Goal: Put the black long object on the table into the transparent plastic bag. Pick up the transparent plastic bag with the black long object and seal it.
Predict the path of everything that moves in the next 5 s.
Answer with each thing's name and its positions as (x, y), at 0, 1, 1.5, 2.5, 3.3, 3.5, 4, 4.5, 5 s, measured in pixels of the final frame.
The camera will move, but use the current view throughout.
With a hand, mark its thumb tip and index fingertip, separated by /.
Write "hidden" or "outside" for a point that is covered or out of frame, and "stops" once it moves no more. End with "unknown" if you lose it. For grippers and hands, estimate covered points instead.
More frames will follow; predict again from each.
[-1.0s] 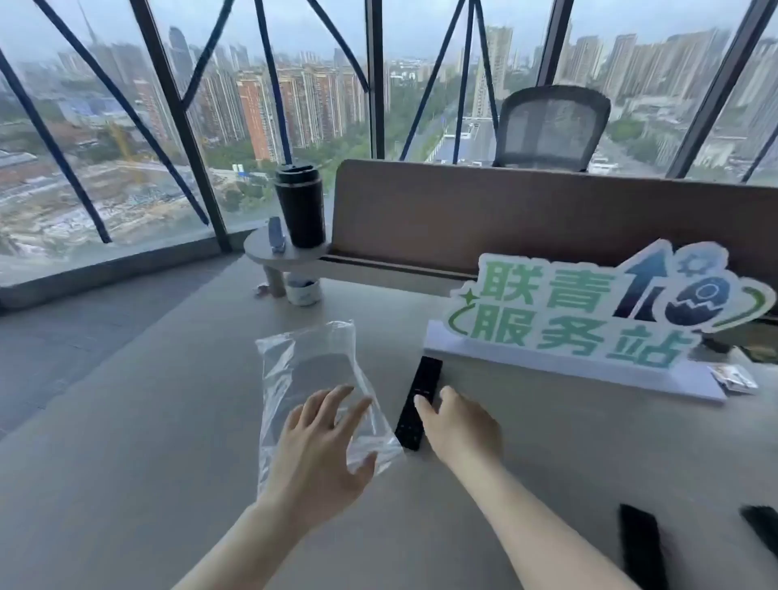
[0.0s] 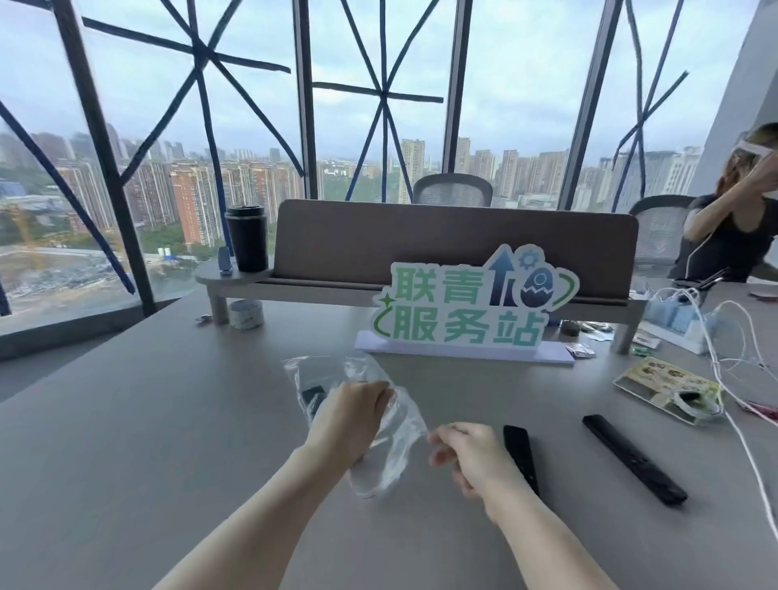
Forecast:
transparent plastic zip bag: (365, 420) (422, 430) (424, 435) (406, 436) (443, 436) (462, 459) (506, 455) (528, 444) (528, 453)
long black remote control: (520, 457) (471, 446) (457, 462) hidden hidden hidden hidden hidden hidden
long black remote control: (633, 459) (633, 459) (616, 455) hidden hidden hidden hidden hidden hidden
left hand: (387, 387)/(383, 400) (479, 375)/(481, 377) (468, 412)/(463, 421) (447, 457)/(440, 459) (391, 299)/(392, 291) (390, 340)/(395, 328) (467, 314)/(471, 316) (492, 311)/(497, 315) (500, 307)/(508, 320)
right hand: (441, 432)/(430, 449) (507, 431)/(493, 457) (652, 468)/(669, 489) (474, 441)/(472, 438) (531, 304)/(516, 302) (543, 321)/(532, 326) (490, 325)/(491, 305) (499, 313)/(511, 323) (505, 317)/(511, 326)

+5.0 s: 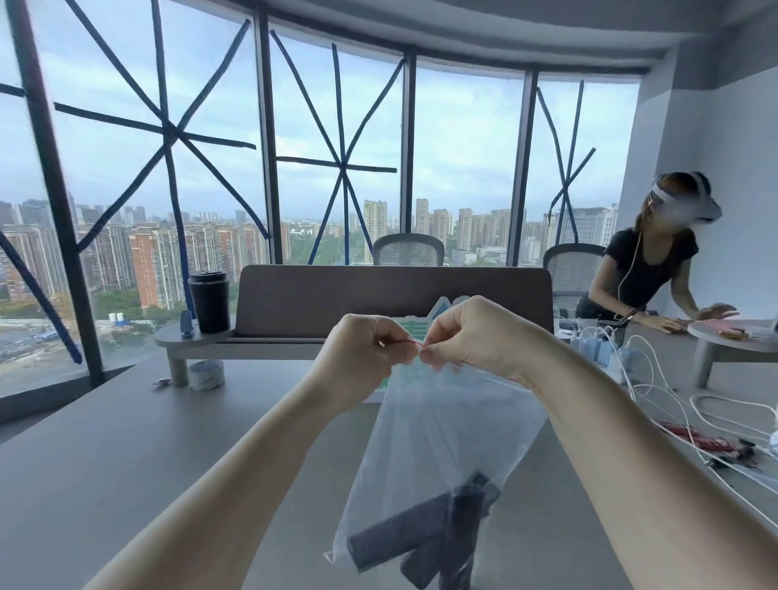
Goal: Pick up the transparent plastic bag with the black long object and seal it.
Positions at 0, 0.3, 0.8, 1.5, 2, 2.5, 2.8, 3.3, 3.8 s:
transparent plastic zip bag: (435, 462) (431, 456) (405, 449) (382, 436) (348, 433) (337, 432) (301, 418) (214, 343) (196, 419)
left hand: (414, 348)/(417, 358) (409, 346)/(411, 355) (393, 338)/(394, 345) (341, 326)/(346, 331) (289, 336)/(291, 344) (282, 331)/(285, 337) (240, 332)/(246, 336) (152, 319)/(153, 317) (122, 432)/(130, 428)
right hand: (417, 356)/(422, 363) (412, 352)/(421, 361) (407, 353)/(416, 364) (432, 355)/(436, 366) (424, 362)/(425, 374) (418, 361)/(426, 376) (375, 339)/(388, 354) (253, 315)/(259, 323) (256, 421)/(256, 422)

